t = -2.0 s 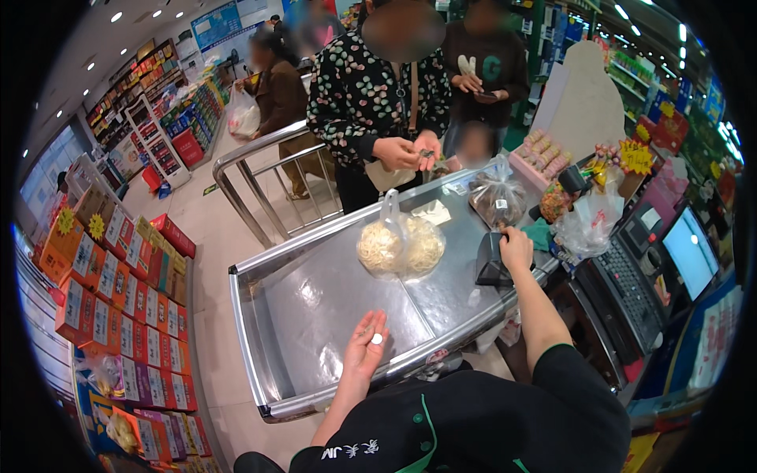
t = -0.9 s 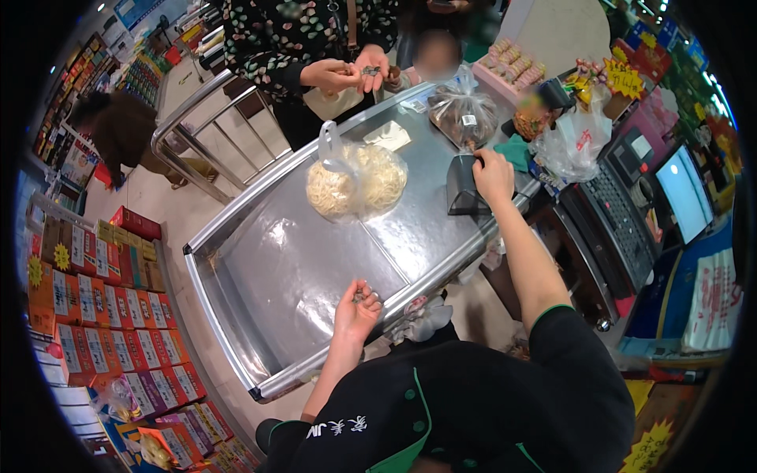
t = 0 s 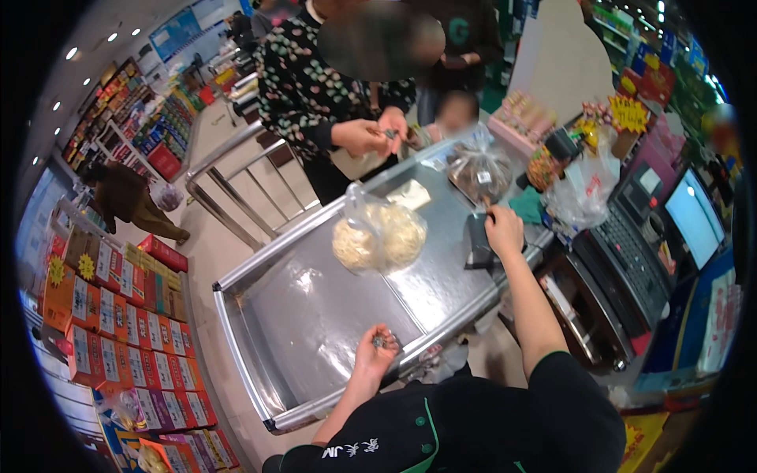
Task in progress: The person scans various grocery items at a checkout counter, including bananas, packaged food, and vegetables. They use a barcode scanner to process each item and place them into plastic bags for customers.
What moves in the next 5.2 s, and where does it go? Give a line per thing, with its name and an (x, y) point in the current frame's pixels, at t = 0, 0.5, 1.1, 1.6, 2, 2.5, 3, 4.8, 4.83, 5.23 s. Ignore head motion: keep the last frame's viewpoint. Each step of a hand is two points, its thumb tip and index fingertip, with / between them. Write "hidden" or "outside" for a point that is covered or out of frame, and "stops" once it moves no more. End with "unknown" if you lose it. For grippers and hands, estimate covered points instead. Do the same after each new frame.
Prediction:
handful of silver coins: (381, 341) (365, 347) (349, 348) (356, 338) (358, 337) (358, 346) hidden (563, 330) stops
handful of silver coins: hidden hidden hidden hidden hidden (395, 239) (432, 281) hidden hidden hidden
left hand: (375, 326)/(380, 328) (361, 331)/(366, 332) (344, 334)/(350, 334) (354, 324)/(359, 323) (357, 323)/(362, 323) (356, 332)/(362, 332) (393, 322)/(401, 310) (569, 321)/(573, 319) stops
right hand: (490, 217)/(491, 212) (422, 195)/(416, 195) (408, 196)/(397, 199) (415, 187)/(389, 188) (413, 208)/(384, 209) (411, 220)/(385, 214) (468, 247)/(417, 237) (649, 333)/(651, 324) (649, 333)/(650, 324) (651, 321)/(650, 314)

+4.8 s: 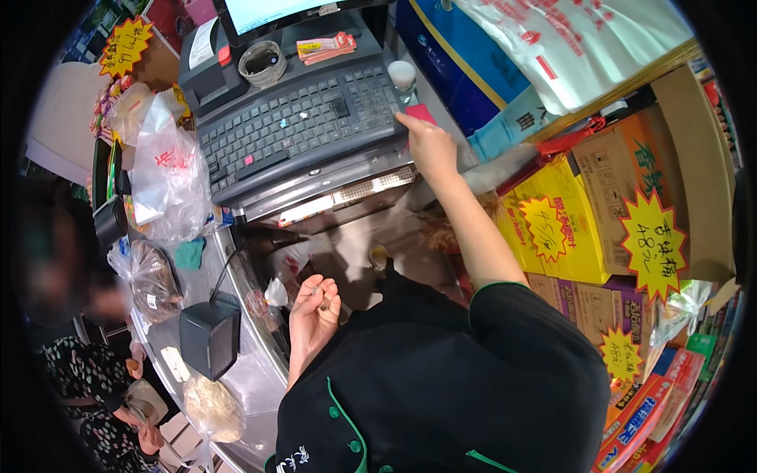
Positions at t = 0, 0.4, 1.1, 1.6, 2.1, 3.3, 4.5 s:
handful of silver coins: (323, 305) (321, 301) (324, 297) (334, 279) (354, 298) hidden hidden
cash register drawer: (337, 196) (337, 196) (337, 196) (337, 196) (337, 196) (334, 227) (327, 198)
left hand: (314, 289)/(316, 279) (312, 284)/(314, 276) (315, 285)/(317, 276) (316, 273)/(327, 246) (336, 287)/(349, 262) (331, 273)/(343, 277) (310, 264)/(326, 281)
right hand: (414, 127)/(403, 117) (397, 116)/(386, 112) (403, 111)/(390, 103) (429, 136)/(417, 127) (423, 177)/(406, 185) (391, 304)/(388, 304) (432, 133)/(432, 125)

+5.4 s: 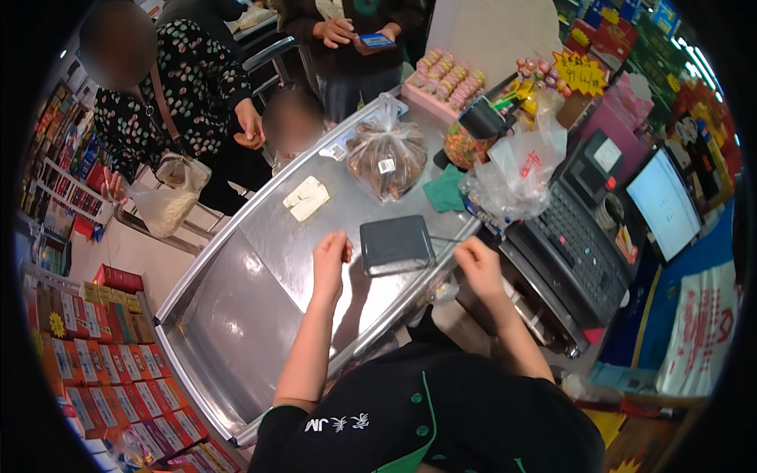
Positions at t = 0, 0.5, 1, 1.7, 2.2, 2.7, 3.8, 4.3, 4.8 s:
black barcode scanner: (396, 245) (406, 257) (395, 252) (376, 216) (400, 222) (374, 232) (392, 239) (379, 240) (384, 238)
clear bag of brown produce: (386, 158) (389, 161) (373, 179) (343, 266) (294, 263) (285, 256) (283, 269) stops
left hand: (343, 232)/(349, 247) (384, 151)/(372, 141) (355, 173)/(353, 177) (332, 249)/(338, 256) (258, 250)/(263, 254) (252, 244)/(248, 246) (381, 219)/(376, 201) (415, 232)/(411, 219) (410, 209)/(399, 207)
right hand: (457, 254)/(458, 255) (391, 289)/(364, 236) (396, 268)/(369, 227) (377, 235)/(374, 186) (393, 247)/(396, 200) (380, 257)/(364, 212) (497, 238)/(507, 223) (560, 265)/(572, 259) (604, 313)/(617, 307)

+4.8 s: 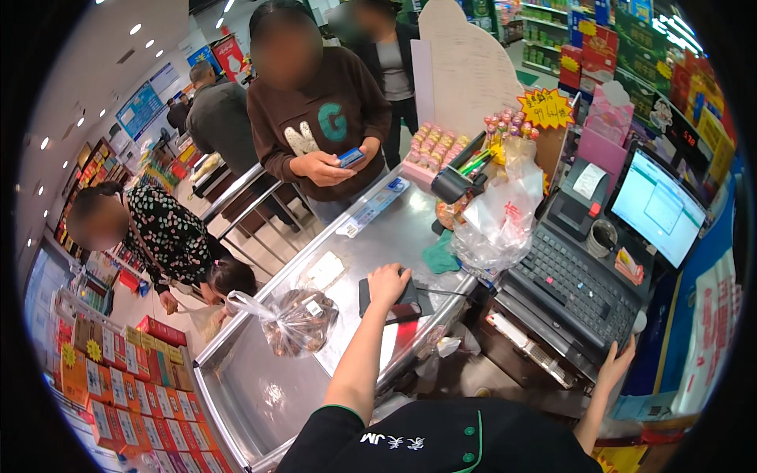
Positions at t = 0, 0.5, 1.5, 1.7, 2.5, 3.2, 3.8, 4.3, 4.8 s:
left hand: (408, 272)/(401, 272) (405, 270)/(402, 272) (395, 257)/(387, 259) (394, 257)/(386, 260) (392, 256)/(383, 260) (392, 256)/(384, 260) (394, 259)/(386, 262) (347, 285)/(344, 278) (328, 386)/(322, 385)
right hand: (617, 343)/(632, 334) (617, 343)/(632, 334) (605, 353)/(621, 346) (602, 351)/(614, 342) (610, 337)/(619, 332) (616, 340)/(627, 334) (596, 337)/(606, 325) (454, 327)/(452, 304) (365, 298)/(356, 277)

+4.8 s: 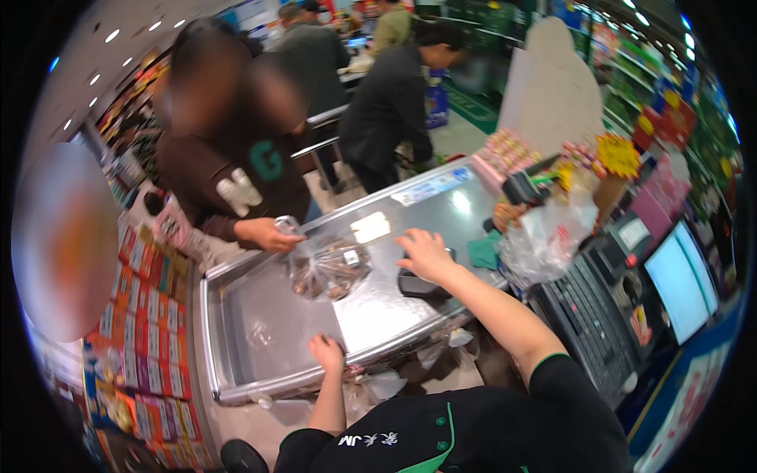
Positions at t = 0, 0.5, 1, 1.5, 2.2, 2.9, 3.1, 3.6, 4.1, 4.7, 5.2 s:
left hand: (330, 339)/(325, 336) (338, 334)/(339, 341) (340, 334)/(341, 340) (336, 336)/(336, 342) (337, 336)/(337, 343) (338, 336)/(339, 342) (340, 336)/(340, 342) (375, 352)/(365, 353) (380, 359)/(369, 351) stops
right hand: (405, 263)/(404, 241) (416, 253)/(420, 245) (419, 252)/(422, 244) (415, 253)/(417, 246) (414, 254)/(417, 246) (416, 255)/(418, 246) (417, 254)/(419, 246) (430, 246)/(438, 248) stops

